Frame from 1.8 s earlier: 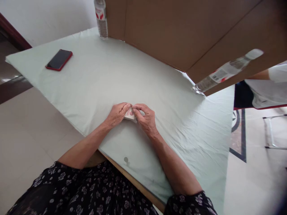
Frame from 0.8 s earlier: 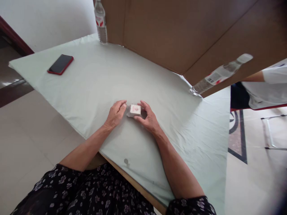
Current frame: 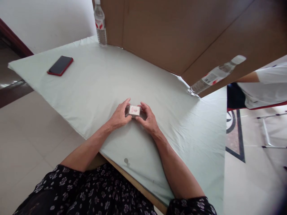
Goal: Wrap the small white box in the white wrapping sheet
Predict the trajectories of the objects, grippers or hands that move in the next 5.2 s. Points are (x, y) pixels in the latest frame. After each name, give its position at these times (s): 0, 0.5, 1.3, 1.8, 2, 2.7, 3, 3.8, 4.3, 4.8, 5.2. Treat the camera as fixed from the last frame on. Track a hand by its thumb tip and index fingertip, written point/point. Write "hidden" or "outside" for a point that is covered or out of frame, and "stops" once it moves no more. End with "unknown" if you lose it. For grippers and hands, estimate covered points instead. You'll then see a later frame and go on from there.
small white box with red logo: (134, 111) (132, 113) (134, 116) (134, 115) (134, 115) (134, 112) (134, 112) (134, 112) (141, 110) (167, 108) (166, 108)
translucent white wrapping sheet: (134, 112) (132, 113) (135, 114) (136, 110) (136, 112) (139, 106) (136, 105) (132, 113) stops
left hand: (129, 117)/(130, 99) (128, 115)/(128, 100) (133, 119)/(132, 101) (133, 111)/(134, 107) (132, 109)/(134, 105) (129, 109)/(127, 108) (116, 103)/(115, 104) (128, 114)/(129, 112) (130, 126)/(130, 104) (130, 126)/(131, 105) (128, 120)/(127, 103)
right hand: (134, 117)/(139, 102) (137, 115)/(137, 110) (140, 99)/(139, 100) (147, 84)/(145, 87) (140, 99)/(142, 100) (147, 102)/(147, 106) (156, 101)/(156, 102) (140, 126)/(139, 126) (141, 113)/(142, 104) (158, 109)/(161, 101) (131, 121)/(134, 110)

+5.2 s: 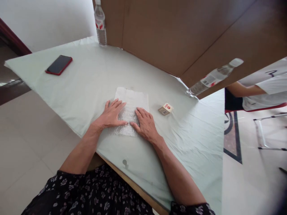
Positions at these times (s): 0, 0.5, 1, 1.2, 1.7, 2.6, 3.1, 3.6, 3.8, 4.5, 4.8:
small white box with red logo: (165, 109) (165, 109) (167, 109) (166, 109) (138, 107) (133, 112) (132, 112) (133, 113) (134, 112) (133, 116) (133, 116)
translucent white wrapping sheet: (130, 111) (130, 111) (130, 111) (130, 111) (130, 111) (130, 111) (130, 111) (134, 105) stops
left hand: (127, 121)/(126, 103) (124, 119)/(128, 106) (123, 120)/(127, 105) (123, 120)/(127, 105) (123, 121)/(127, 102) (123, 118)/(127, 102) (119, 132)/(125, 125) (130, 110)/(127, 112) (131, 109)/(128, 110) (131, 112)/(128, 113) (126, 112)/(125, 110)
right hand: (130, 122)/(133, 111) (134, 121)/(136, 111) (164, 112)/(172, 102) (162, 112)/(172, 103) (138, 113)/(139, 101) (134, 117)/(135, 103) (134, 118)/(135, 104) (143, 114)/(140, 106) (140, 111)/(141, 111) (143, 112)/(139, 111) (132, 119)/(129, 117)

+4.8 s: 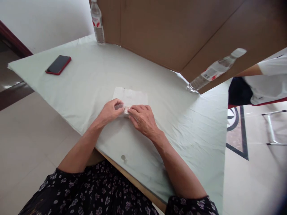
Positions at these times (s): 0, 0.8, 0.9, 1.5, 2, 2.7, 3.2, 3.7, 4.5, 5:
translucent white wrapping sheet: (130, 102) (129, 103) (129, 102) (132, 101) (134, 102) (135, 102) (136, 105) (137, 104) (132, 100) (131, 99)
left hand: (123, 108)/(123, 107) (119, 109)/(116, 110) (119, 109)/(116, 111) (124, 106)/(122, 106) (121, 110)/(125, 107) (128, 109)/(129, 106) (128, 109)/(130, 108) (129, 110)/(131, 110) (128, 111)/(133, 108) (130, 109)/(128, 108)
right hand: (130, 115)/(127, 114) (127, 114)/(125, 110) (127, 113)/(125, 110) (128, 115)/(125, 109) (129, 117)/(127, 112) (131, 115)/(127, 110) (146, 111)/(151, 105) (140, 110)/(148, 99) (132, 110)/(136, 98) (135, 115)/(130, 98)

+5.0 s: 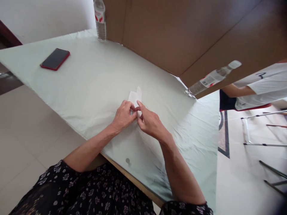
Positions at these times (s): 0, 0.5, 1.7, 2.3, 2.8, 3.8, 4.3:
translucent white wrapping sheet: (135, 102) (136, 104) (135, 109) (132, 119) stops
left hand: (134, 112)/(133, 111) (133, 113)/(135, 110) (133, 112)/(131, 101) (127, 120)/(132, 111) (132, 113)/(129, 114) (133, 117)/(136, 113) (133, 114)/(134, 112)
right hand: (140, 118)/(136, 101) (137, 102)/(140, 99) (136, 104)/(133, 105) (134, 123)/(127, 116) (134, 115)/(133, 104) (137, 112)/(136, 103) (137, 110)/(136, 109)

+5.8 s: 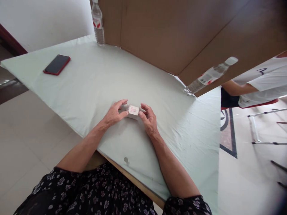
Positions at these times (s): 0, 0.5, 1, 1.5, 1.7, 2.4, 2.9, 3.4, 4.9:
small white box with red logo: (133, 112) (135, 113) (135, 114) (137, 114) (138, 113) hidden hidden (144, 119) (144, 119)
translucent white wrapping sheet: (133, 112) (134, 114) (133, 115) (134, 115) (134, 114) (142, 110) (137, 112) (144, 111) (140, 110)
left hand: (128, 112)/(128, 100) (129, 117)/(132, 101) (130, 119)/(133, 104) (131, 119)/(134, 105) (134, 118)/(133, 106) (140, 123)/(138, 107) (137, 114)/(139, 108) (133, 110)/(131, 105) (128, 118)/(130, 106)
right hand: (139, 112)/(140, 104) (133, 119)/(136, 105) (136, 117)/(136, 111) (137, 114)/(134, 115) (139, 110)/(136, 112) (148, 87)/(146, 90) (135, 112)/(139, 110) (151, 106)/(148, 109) (149, 121)/(145, 114)

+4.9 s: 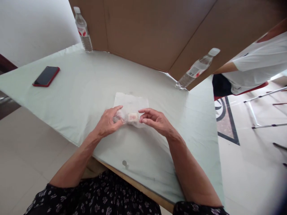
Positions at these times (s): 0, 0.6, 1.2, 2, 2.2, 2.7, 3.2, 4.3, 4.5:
small white box with red logo: (133, 118) (134, 119) (167, 114) (165, 114) (166, 114) (165, 114) (165, 114) (130, 114) (130, 113)
left hand: (121, 120)/(122, 108) (121, 126)/(120, 115) (120, 123)/(117, 112) (123, 127)/(123, 113) (122, 123)/(122, 113) (121, 123)/(121, 113) (122, 125)/(122, 110) stops
right hand: (142, 120)/(138, 114) (133, 124)/(132, 110) (160, 117)/(164, 108) (162, 118)/(164, 111) (164, 117)/(175, 108) (202, 96)/(207, 89) (160, 116)/(164, 107) (132, 119)/(130, 107) (132, 119)/(130, 106)

